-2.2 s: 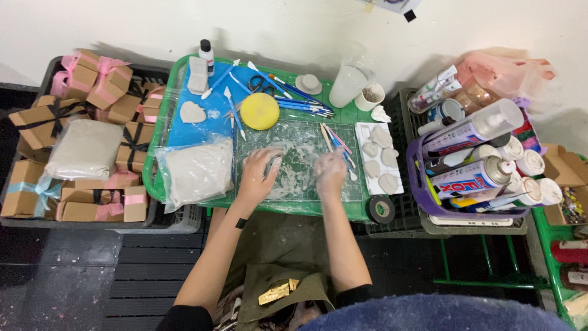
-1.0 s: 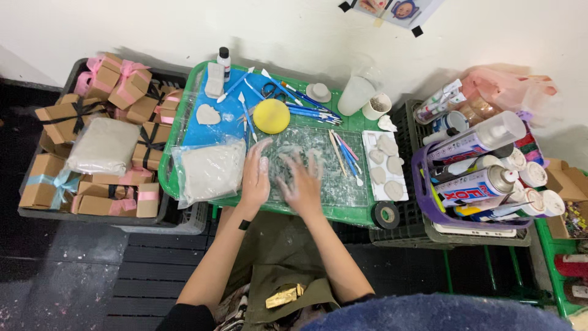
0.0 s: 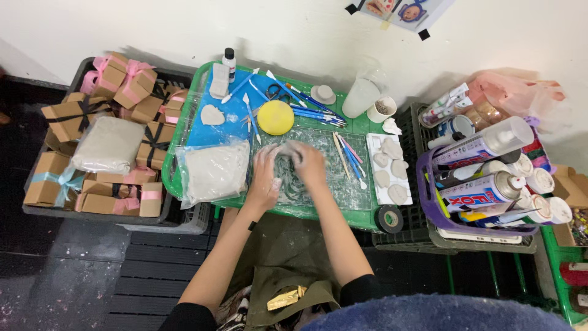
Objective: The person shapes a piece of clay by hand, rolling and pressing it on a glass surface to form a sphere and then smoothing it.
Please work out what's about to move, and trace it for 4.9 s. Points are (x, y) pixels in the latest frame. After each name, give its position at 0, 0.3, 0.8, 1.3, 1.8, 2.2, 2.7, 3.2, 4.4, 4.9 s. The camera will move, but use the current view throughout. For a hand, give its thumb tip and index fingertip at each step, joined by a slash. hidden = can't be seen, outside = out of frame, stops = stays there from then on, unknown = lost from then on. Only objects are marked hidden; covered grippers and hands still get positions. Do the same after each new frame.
lump of grey clay: (288, 150) (295, 188) (308, 172) (334, 168) (312, 177) (301, 178) (314, 180) (329, 173) (329, 170) hidden
left hand: (281, 177)/(279, 146) (282, 175)/(276, 144) (280, 173)/(275, 145) (312, 180)/(313, 152) (311, 154)/(322, 145) (288, 150)/(295, 120) (311, 151)/(321, 137) (306, 173)/(326, 156) (274, 139)/(311, 125) (290, 159)/(308, 128)
right hand: (293, 153)/(288, 140) (301, 193)/(293, 181) (300, 178)/(305, 159) (348, 163)/(326, 154) (309, 174)/(322, 138) (329, 195)/(326, 145) (333, 173)/(336, 145) (342, 154)/(354, 127) (321, 175)/(331, 157) (311, 176)/(318, 156)

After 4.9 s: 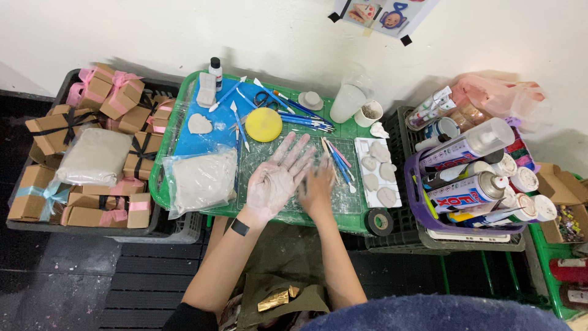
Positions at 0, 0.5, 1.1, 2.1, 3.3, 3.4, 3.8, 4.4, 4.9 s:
left hand: (277, 164)/(294, 133) (235, 162)/(288, 130) (234, 163)/(299, 134) (223, 158)/(281, 125) (173, 171)/(226, 126) (174, 173)/(225, 129) (157, 178)/(211, 128) (138, 191)/(191, 133) (122, 202)/(167, 141)
right hand: (300, 180)/(306, 159) (274, 195)/(308, 154) (280, 198)/(306, 154) (280, 186)/(322, 157) (351, 169)/(353, 162) (347, 171)/(350, 161) (350, 167)/(353, 161) (258, 147)/(261, 138) (253, 140)/(255, 134)

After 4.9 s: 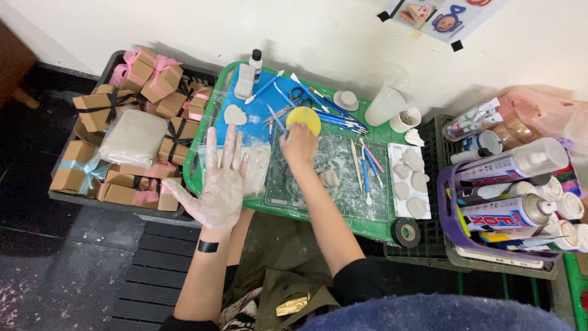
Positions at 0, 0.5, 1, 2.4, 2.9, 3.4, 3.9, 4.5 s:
blue sculpting tool with white blade tips: (277, 121) (334, 173) (335, 204) (323, 201) (332, 191) (317, 204) (330, 188) (324, 204)
left hand: (164, 184)/(212, 129) (247, 173)/(294, 133) (272, 141)/(325, 127) (270, 158)/(321, 136) (277, 161)/(323, 137) (273, 155)/(317, 137) (282, 159)/(318, 138) (292, 159)/(314, 135)
right hand: (286, 137)/(289, 131) (340, 191)/(340, 177) (334, 213)/(339, 208) (318, 200)/(318, 193) (326, 187)/(327, 181) (311, 203)/(308, 198) (324, 187)/(324, 179) (313, 205)/(310, 199)

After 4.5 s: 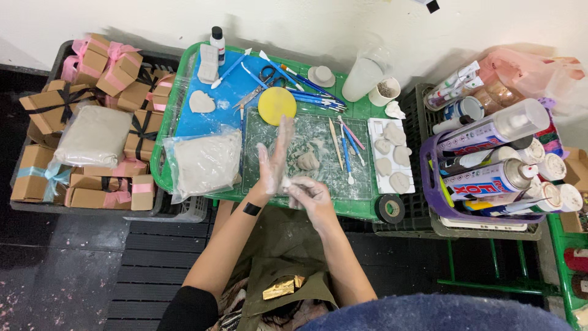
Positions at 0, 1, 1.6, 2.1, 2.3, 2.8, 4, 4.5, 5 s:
blue sculpting tool with white blade tips: (301, 188) (331, 171) (345, 186) (321, 174) (301, 180) (312, 180) (319, 194) (313, 194) (311, 183)
left hand: (259, 145)/(283, 115) (303, 173)/(304, 154) (313, 173)/(307, 144) (320, 186)/(319, 174) (310, 183)/(307, 173) (311, 184)/(307, 177) (320, 198)/(320, 192) (313, 197)/(312, 192) (304, 188)/(302, 185)
right hand: (291, 190)/(287, 184) (324, 171)/(324, 166) (343, 173)/(343, 164) (323, 170)/(325, 161) (392, 168)/(349, 136) (400, 165)/(353, 128) (405, 169)/(360, 126) (406, 170)/(366, 126) (366, 157)/(347, 139)

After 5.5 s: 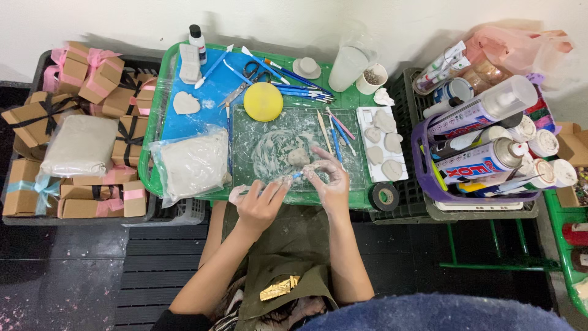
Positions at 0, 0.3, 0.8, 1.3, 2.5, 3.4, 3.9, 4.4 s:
lump of grey clay: (298, 157) (298, 157) (298, 157) (298, 156) (322, 159) (289, 151) (317, 160) (292, 160)
blue sculpting tool with white blade tips: (289, 179) (288, 180) (286, 181) hidden (211, 122) stops
left hand: (276, 187)/(283, 182) (274, 188)/(281, 184) (271, 187)/(277, 183) (250, 149)/(246, 143) (254, 152)/(252, 139) (284, 149)/(288, 150) (274, 157)/(268, 140) (258, 155)/(262, 136)
right hand: (306, 172)/(308, 167) (306, 170)/(307, 168) (311, 169)/(303, 170) (291, 163)/(302, 139) (346, 137)/(334, 157) (359, 146)/(322, 124) (344, 139)/(326, 157) (322, 136)/(307, 130)

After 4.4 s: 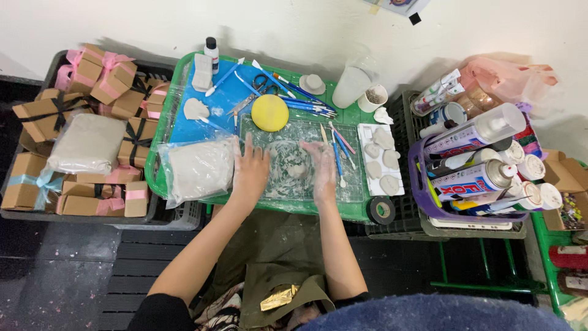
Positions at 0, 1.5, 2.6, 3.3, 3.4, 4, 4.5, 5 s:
lump of grey clay: (297, 170) (303, 178) (299, 178) (302, 152) (294, 147) hidden hidden hidden
left hand: (263, 164)/(268, 146) (290, 174)/(289, 174) (258, 149)/(262, 140) (246, 149)/(258, 142) (244, 149)/(258, 142) (245, 155)/(253, 147) (250, 156)/(257, 146) (246, 153)/(249, 137)
right hand: (327, 149)/(312, 142) (308, 180)/(311, 177) (296, 184)/(304, 170) (299, 148)/(304, 140) (290, 145)/(295, 138) (262, 146)/(278, 122) (290, 174)/(298, 152) (268, 193)/(271, 171)

